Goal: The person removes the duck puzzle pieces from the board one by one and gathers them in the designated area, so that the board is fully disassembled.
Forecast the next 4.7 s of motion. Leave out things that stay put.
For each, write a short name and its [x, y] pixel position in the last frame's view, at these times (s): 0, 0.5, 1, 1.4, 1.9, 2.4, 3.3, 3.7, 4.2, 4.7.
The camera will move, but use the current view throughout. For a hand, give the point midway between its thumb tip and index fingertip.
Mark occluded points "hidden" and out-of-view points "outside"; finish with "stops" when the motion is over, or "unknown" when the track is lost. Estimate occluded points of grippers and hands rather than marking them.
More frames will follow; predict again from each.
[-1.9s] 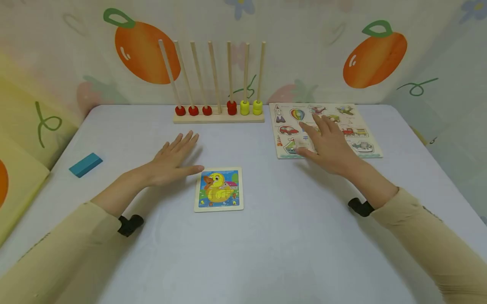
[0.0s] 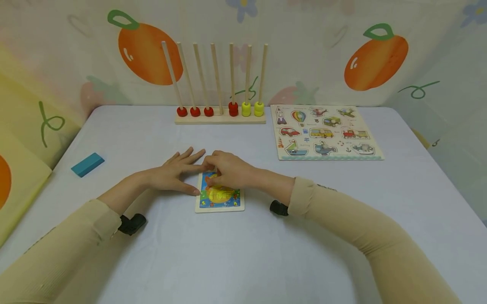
blue puzzle piece with orange duck beak: [208, 178] [208, 179] [208, 179] [208, 179] [207, 179] [208, 179] [207, 177] [206, 175] [222, 165] [243, 158]
right hand: [201, 178] [201, 177] [200, 177] [200, 177] [201, 177] [201, 177] [201, 173] [201, 170] [215, 161] [238, 155]

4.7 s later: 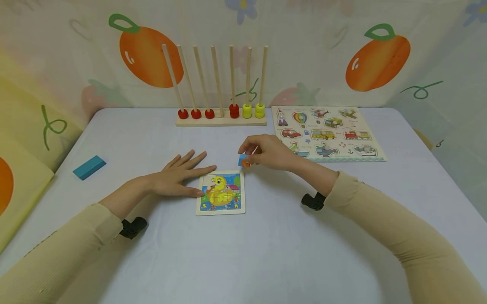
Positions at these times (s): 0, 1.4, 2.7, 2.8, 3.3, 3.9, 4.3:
blue puzzle piece with orange duck beak: [244, 160] [255, 174] stops
right hand: [238, 157] [249, 171] [248, 177] [248, 177] [248, 177] [244, 172] [234, 171]

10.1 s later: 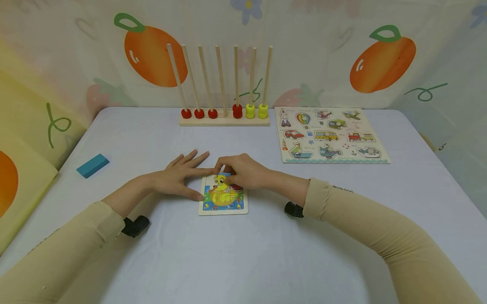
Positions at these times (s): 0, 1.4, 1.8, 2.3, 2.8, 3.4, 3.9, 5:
puzzle piece with yellow duck head: [222, 179] [237, 166] [254, 162] [269, 169] [273, 172] [273, 175] stops
right hand: [215, 178] [231, 162] [248, 158] [263, 164] [267, 168] [267, 171] [267, 172] [267, 175]

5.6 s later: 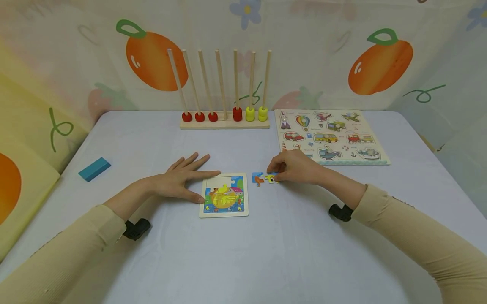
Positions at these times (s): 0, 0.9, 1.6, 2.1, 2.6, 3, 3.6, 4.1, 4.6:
right hand: [266, 177] [255, 171] [235, 177] [229, 187] stops

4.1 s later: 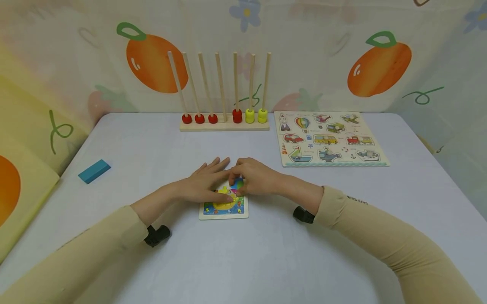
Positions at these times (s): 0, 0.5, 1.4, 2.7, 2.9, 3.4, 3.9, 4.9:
blue puzzle piece with green patch: [237, 183] [237, 183] [237, 182] [259, 170] [268, 169] [283, 169] [292, 175] [291, 178]
left hand: [229, 184] [232, 182] [232, 183] [231, 183] [227, 185] [215, 189] [212, 192] [211, 193]
right hand: [229, 191] [228, 191] [230, 185] [253, 168] [260, 167] [276, 167] [286, 171] [284, 175]

